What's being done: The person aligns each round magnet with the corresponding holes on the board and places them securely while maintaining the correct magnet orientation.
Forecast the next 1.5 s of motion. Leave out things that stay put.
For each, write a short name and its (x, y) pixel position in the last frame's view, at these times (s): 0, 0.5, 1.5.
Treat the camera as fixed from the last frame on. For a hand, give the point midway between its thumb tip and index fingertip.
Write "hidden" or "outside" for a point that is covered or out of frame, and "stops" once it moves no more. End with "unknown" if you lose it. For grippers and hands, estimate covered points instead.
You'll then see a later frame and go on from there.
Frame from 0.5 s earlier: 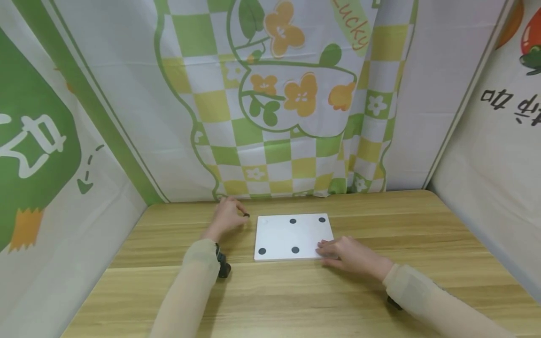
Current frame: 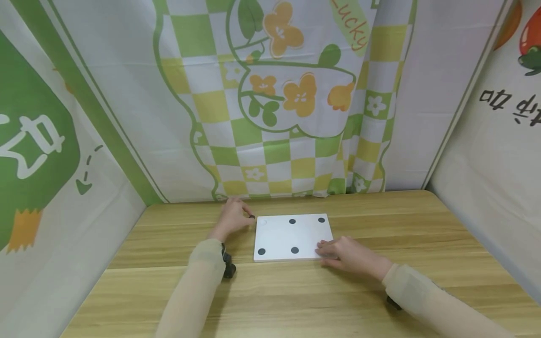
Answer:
small round black magnet: (252, 217) (257, 218) (263, 221)
left hand: (246, 217) (251, 218) (256, 220)

